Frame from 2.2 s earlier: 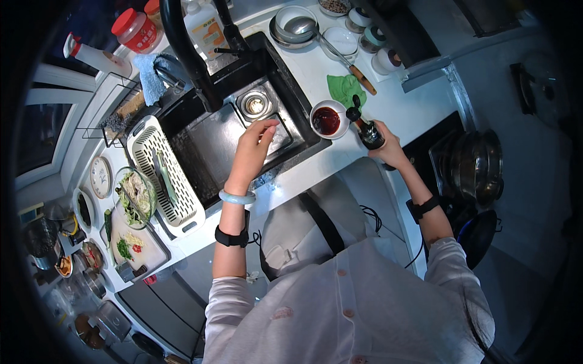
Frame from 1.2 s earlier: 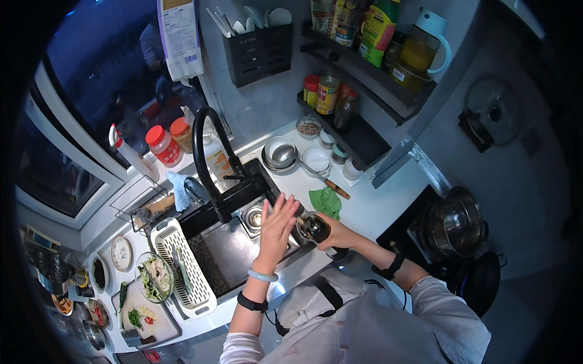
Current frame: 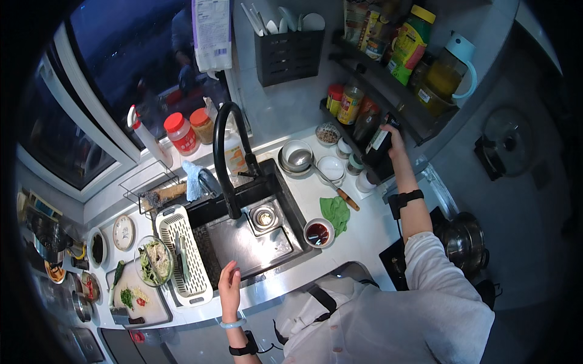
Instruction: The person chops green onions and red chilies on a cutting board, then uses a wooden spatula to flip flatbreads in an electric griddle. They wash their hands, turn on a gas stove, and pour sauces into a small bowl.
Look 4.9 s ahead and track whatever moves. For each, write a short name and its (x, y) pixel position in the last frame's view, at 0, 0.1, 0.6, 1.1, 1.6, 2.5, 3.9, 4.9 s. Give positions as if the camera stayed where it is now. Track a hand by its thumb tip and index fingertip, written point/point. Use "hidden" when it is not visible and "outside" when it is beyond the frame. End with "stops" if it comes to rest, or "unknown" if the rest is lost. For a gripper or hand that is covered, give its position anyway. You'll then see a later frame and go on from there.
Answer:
dark sauce bottle with green and white label: (381, 141) (381, 141) (393, 141) stops
sauce bottle with yellow label: (350, 103) (350, 103) (350, 103) (350, 103) (348, 100) (351, 105) (350, 108) (341, 120)
left hand: (238, 273)/(234, 262) (238, 274)/(235, 264) (242, 270)/(241, 261) (244, 262)/(243, 253) (235, 272)/(234, 264) (236, 272)/(234, 266) (247, 274)/(246, 267) (253, 273)/(252, 266)
right hand: (382, 126)/(381, 124) (385, 125)/(383, 124) (386, 132)/(407, 127) (368, 162)/(383, 149) (337, 95)/(362, 89) (348, 92)/(362, 92) (348, 86)/(362, 93) (341, 98)/(364, 98)

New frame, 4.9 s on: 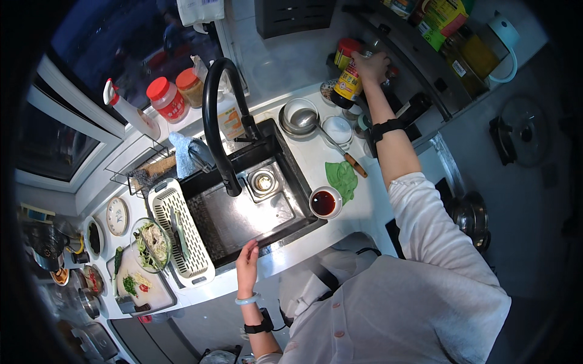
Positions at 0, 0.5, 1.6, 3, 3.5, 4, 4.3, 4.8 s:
sauce bottle with yellow label: (353, 78) (346, 81) (287, 235) (304, 236) (322, 231) (327, 220) (315, 232) (299, 243)
left hand: (257, 249)/(254, 242) (261, 253)/(260, 245) (252, 234)/(239, 197) (263, 220)/(262, 187) (292, 213)/(290, 205) (298, 200)/(295, 190) (282, 216)/(275, 216) (265, 222)/(263, 225)
right hand: (354, 54)/(380, 56) (352, 55)/(381, 60) (292, 248)/(276, 208) (303, 248)/(309, 204) (324, 241)/(327, 206) (328, 236)/(331, 201) (320, 247)/(315, 212) (303, 257)/(295, 225)

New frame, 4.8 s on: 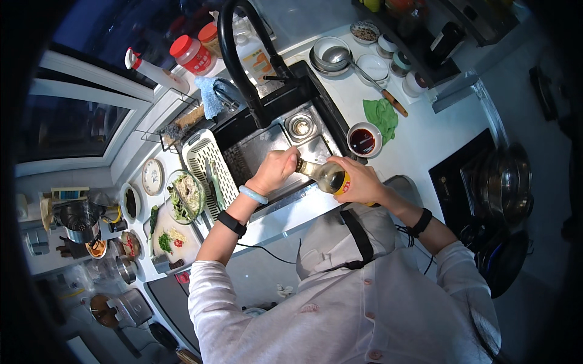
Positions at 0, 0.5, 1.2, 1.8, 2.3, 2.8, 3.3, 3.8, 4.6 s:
sauce bottle with yellow label: (333, 178) (330, 185) (335, 188) (303, 181) (293, 168) (285, 172) (360, 171) (412, 155) (414, 153)
left hand: (297, 155)/(295, 160) (294, 169)/(294, 158) (301, 166)/(295, 130) (267, 144)/(270, 119) (257, 148)/(268, 143) (234, 154)/(256, 153) (266, 157)/(289, 154) (277, 173)/(285, 168) (269, 176)/(279, 173)
right hand: (339, 196)/(331, 160) (336, 204)/(326, 163) (358, 194)/(309, 178) (299, 196)/(300, 147) (296, 182)/(300, 146) (289, 184)/(289, 153) (357, 180)/(367, 155) (411, 165)/(414, 140) (415, 162)/(411, 137)

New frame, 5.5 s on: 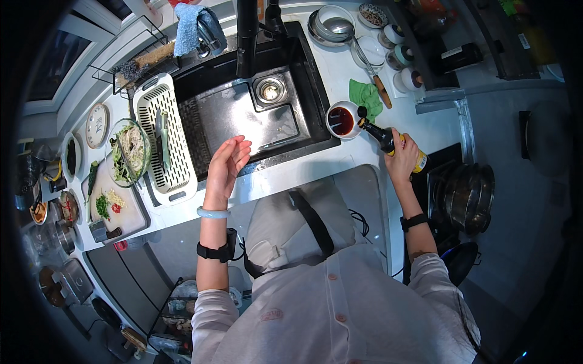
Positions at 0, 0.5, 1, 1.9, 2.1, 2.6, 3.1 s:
sauce bottle with yellow label: (394, 145) (395, 145) (394, 145) (392, 146) (386, 143) (380, 157) (398, 153)
right hand: (392, 153)/(395, 129) (392, 154)/(394, 128) (392, 153)/(394, 128) (390, 154)/(393, 130) (384, 152)/(394, 129) (366, 167)/(392, 146) (376, 164)/(405, 139)

